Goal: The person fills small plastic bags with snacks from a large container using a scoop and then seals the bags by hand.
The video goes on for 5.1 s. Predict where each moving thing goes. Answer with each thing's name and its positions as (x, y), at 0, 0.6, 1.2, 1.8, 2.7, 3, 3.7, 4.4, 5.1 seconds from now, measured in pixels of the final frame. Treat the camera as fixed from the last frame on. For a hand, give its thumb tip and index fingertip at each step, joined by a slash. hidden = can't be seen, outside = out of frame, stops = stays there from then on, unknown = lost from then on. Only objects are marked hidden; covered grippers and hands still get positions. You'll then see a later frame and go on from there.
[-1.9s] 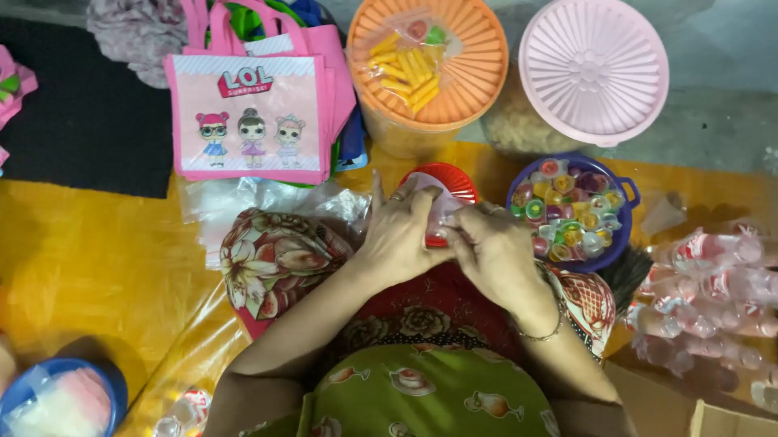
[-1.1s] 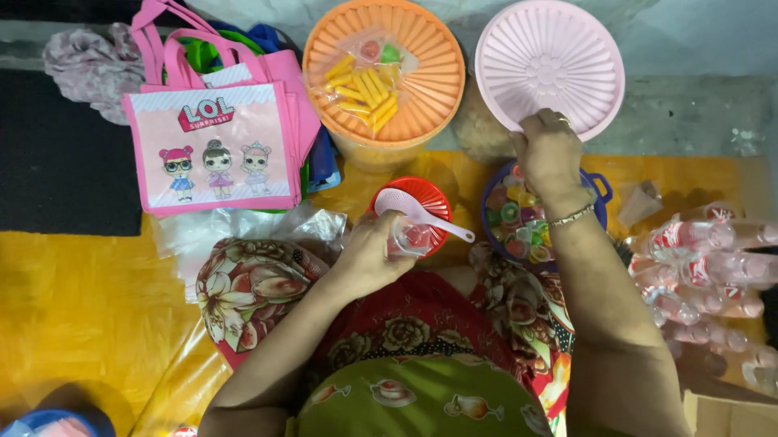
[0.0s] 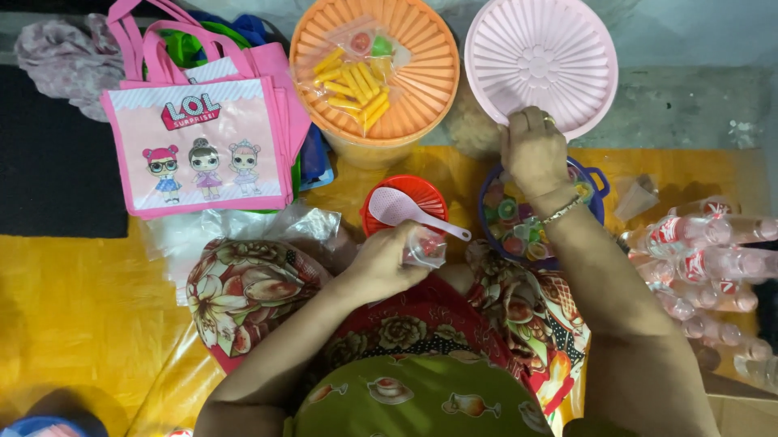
pale pink round lid: (540, 66) (541, 68) (559, 50) outside (568, 219) stops
pink plastic scoop: (411, 212) (411, 212) (411, 212) (411, 212) (414, 214) (417, 199) (603, 69) (539, 107) (590, 68)
small clear plastic bag: (424, 248) (443, 247) (441, 248) (396, 242) (324, 234) (357, 231) (422, 217) (452, 187) (525, 86)
left hand: (429, 270)/(426, 239) (449, 268)/(447, 236) (447, 268)/(447, 241) (409, 258)/(408, 233) (349, 237)/(343, 209) (377, 247)/(370, 215) (435, 239)/(435, 202) (467, 216)/(467, 178) (538, 103)/(517, 70)
right hand: (500, 127)/(516, 123) (564, 145)/(565, 146) (604, 102)/(596, 122) (760, 196)/(754, 226) (473, 236)/(489, 222) (441, 219)/(444, 205) (628, 85)/(616, 81) (549, 106)/(543, 104) (625, 73)/(617, 67)

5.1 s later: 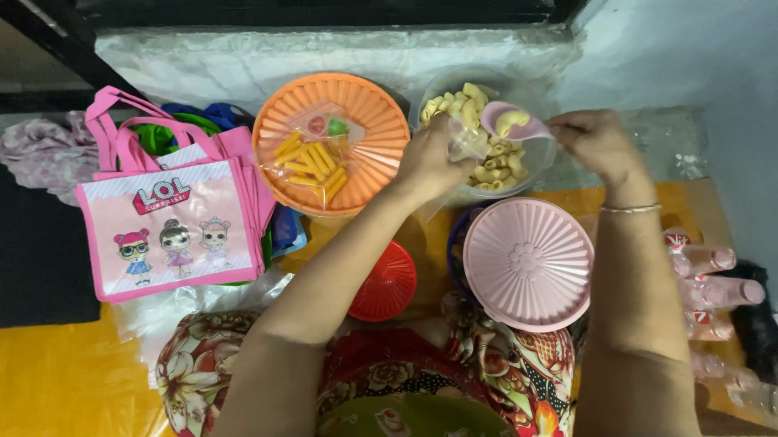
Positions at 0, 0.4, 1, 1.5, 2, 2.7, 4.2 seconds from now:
pink plastic scoop: (523, 125) (543, 96) (553, 71) (524, 97) (504, 115) (541, 135) (508, 125)
small clear plastic bag: (463, 147) (497, 139) (495, 125) (504, 154) (485, 153) (422, 146) (451, 148)
left hand: (477, 161)/(455, 133) (519, 153)/(495, 122) (521, 145)/(490, 102) (480, 175)/(479, 154) (486, 186)/(466, 106) (449, 180)/(407, 142) (471, 166)/(440, 122)
right hand: (555, 127)/(547, 121) (574, 100)/(562, 91) (543, 103)/(571, 95) (534, 121)/(541, 115) (526, 130)/(534, 126) (560, 132)/(567, 136) (534, 132)/(528, 132)

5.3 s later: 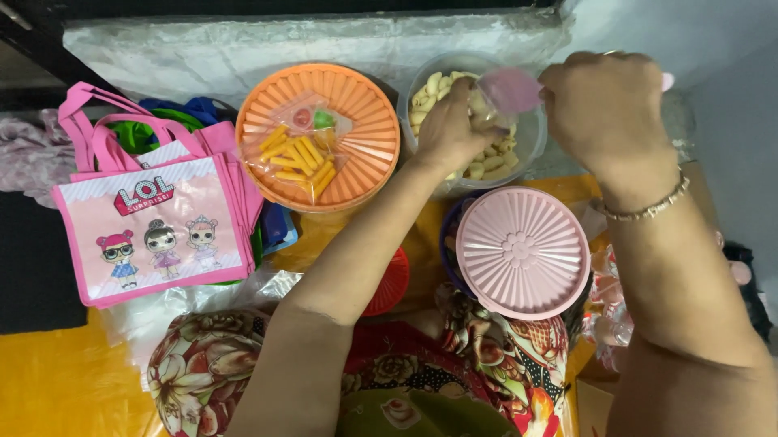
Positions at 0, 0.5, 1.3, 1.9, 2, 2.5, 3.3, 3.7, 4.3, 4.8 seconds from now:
pink plastic scoop: (528, 91) (484, 90) (526, 96) (500, 121) (497, 129) (492, 128) (481, 127) (489, 124) (476, 146) (472, 148)
small clear plastic bag: (485, 117) (485, 125) (471, 157) (459, 158) (458, 172) (454, 150) (445, 150) (448, 152) (440, 151) (439, 158)
left hand: (510, 135)/(476, 88) (518, 133)/(504, 105) (455, 181)/(452, 140) (448, 187)/(458, 132) (456, 203)/(465, 133) (446, 167)/(444, 133) (434, 170)/(414, 146) (437, 183)/(438, 164) (430, 157)/(427, 149) (437, 160)/(429, 148)
right hand: (553, 81)/(566, 107) (499, 116)/(507, 110) (533, 124)/(529, 120) (517, 147)/(513, 135) (516, 147)/(508, 135) (513, 152)/(501, 142) (498, 150)/(486, 147) (507, 149)/(492, 147) (498, 163)/(485, 158) (493, 166)/(479, 158)

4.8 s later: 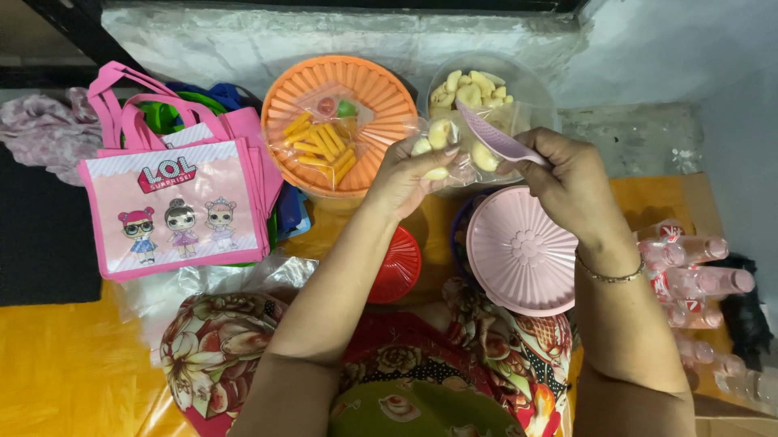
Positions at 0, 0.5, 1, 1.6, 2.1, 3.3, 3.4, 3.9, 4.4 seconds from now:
pink plastic scoop: (497, 140) (487, 144) (489, 115) (485, 129) (468, 137) (490, 97) (480, 128) (497, 150) (491, 124)
small clear plastic bag: (464, 148) (457, 156) (463, 169) (459, 182) (448, 190) (453, 154) (453, 158) (473, 168) (459, 176)
left hand: (462, 150)/(455, 138) (461, 153)/(451, 139) (469, 176)/(477, 166) (450, 175)/(458, 158) (454, 191)/(446, 184) (446, 160)/(447, 140) (454, 156)/(452, 144) (473, 174)/(462, 168) (465, 179)/(458, 168)
right hand: (517, 157)/(503, 149) (508, 167)/(495, 154) (460, 150)/(474, 150) (467, 166)/(471, 168) (461, 171)/(464, 174) (475, 129)/(495, 112) (475, 150)/(487, 141) (483, 173)/(492, 164) (458, 145)/(471, 160)

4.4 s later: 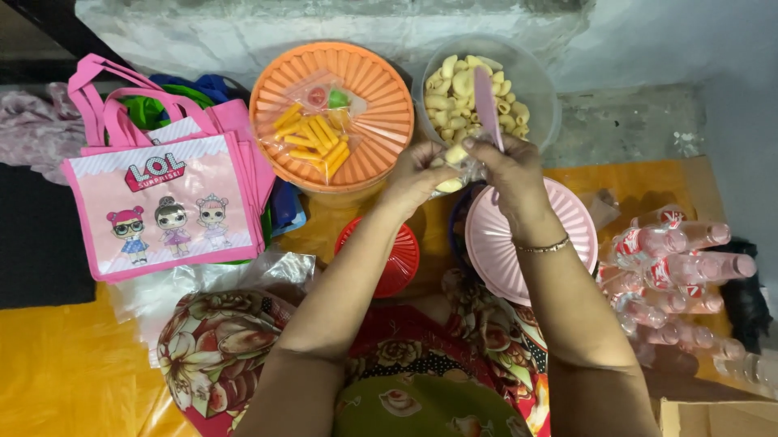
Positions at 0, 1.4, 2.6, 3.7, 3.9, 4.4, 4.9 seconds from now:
pink plastic scoop: (489, 112) (531, 141) (523, 271) (552, 195) (535, 188) (527, 183) (567, 104)
small clear plastic bag: (456, 166) (462, 157) (463, 219) (460, 198) (450, 198) (437, 193) (465, 111)
curved macaroni snack piece: (532, 240) (532, 240) (498, 278) (533, 194) (513, 188) (489, 203) (457, 234)
left hand: (463, 169)/(455, 157) (429, 159)/(431, 149) (446, 207)/(450, 201) (437, 198)/(440, 186) (434, 197)/(436, 186) (413, 185)/(421, 180) (439, 106)/(440, 101)
right hand: (455, 134)/(468, 149) (514, 158)/(526, 150) (540, 271)/(536, 261) (590, 194)/(574, 185) (569, 187)/(555, 182) (557, 183)/(538, 173) (578, 126)/(575, 125)

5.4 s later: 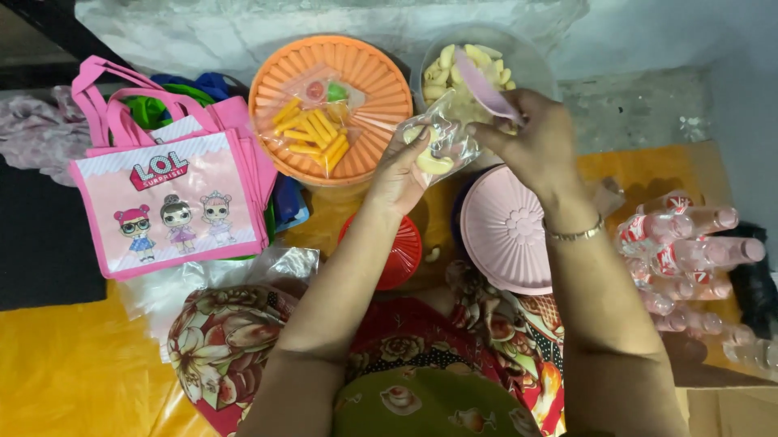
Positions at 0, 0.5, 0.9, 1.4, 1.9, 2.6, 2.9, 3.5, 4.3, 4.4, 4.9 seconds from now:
pink plastic scoop: (489, 93) (466, 104) (478, 127) (534, 74) (486, 113) (481, 107) (510, 102) (539, 67) (509, 93) (507, 96) (502, 89)
small clear plastic bag: (444, 136) (452, 122) (437, 171) (416, 158) (410, 155) (418, 146) (435, 140) (463, 103) (465, 133) (465, 133) (466, 125)
left hand: (433, 126)/(429, 116) (457, 149)/(387, 101) (438, 203)/(443, 173) (422, 172)/(427, 155) (413, 168)/(418, 151) (424, 156)/(428, 140) (440, 146)/(439, 139) (472, 123)/(473, 93) (485, 106)/(484, 111) (486, 100)/(482, 106) (502, 82)/(481, 88)
right hand: (474, 125)/(497, 100) (489, 122)/(484, 98) (479, 143)/(479, 120) (546, 83)/(546, 76) (489, 102)/(489, 102) (500, 101)/(501, 99) (525, 99)/(524, 97) (564, 59)/(556, 59) (517, 81)/(519, 88) (518, 82)/(517, 89) (519, 71)/(517, 76)

